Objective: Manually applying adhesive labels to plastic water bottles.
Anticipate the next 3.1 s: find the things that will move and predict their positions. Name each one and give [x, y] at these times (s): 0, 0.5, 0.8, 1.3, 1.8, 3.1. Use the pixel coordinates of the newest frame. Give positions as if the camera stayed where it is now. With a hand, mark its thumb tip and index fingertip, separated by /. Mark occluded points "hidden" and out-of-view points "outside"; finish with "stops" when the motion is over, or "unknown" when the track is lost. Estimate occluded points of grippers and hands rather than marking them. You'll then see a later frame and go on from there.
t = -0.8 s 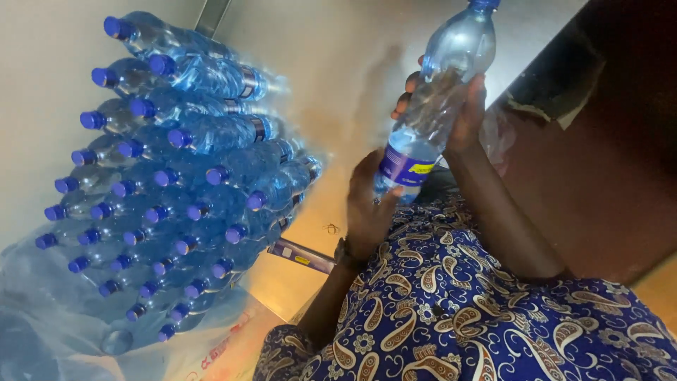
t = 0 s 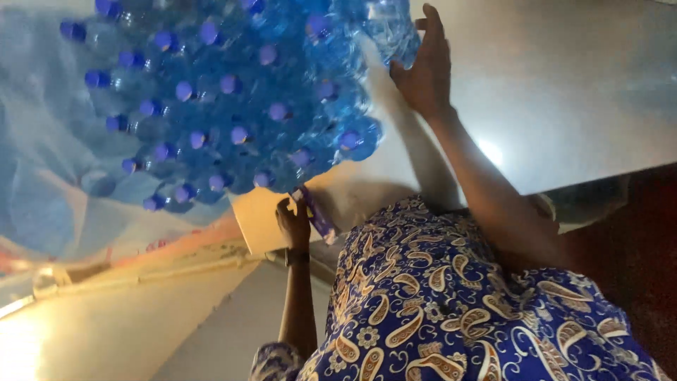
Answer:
clear blue plastic bottle with purple label: [389, 26] [390, 45] [376, 49] [387, 50] stops
purple adhesive label: hidden hidden hidden [364, 182] [452, 175] [412, 178]
left hand: [300, 201]/[291, 198] [299, 192]/[296, 205] [288, 202]/[294, 200] [330, 209]/[333, 214] [456, 191]/[446, 172] [430, 143]/[431, 141]
right hand: [391, 63]/[427, 13] [362, 70]/[398, 32] [354, 78]/[384, 33] [389, 186]/[389, 176] [452, 178]/[445, 183] [615, 231]/[599, 235]

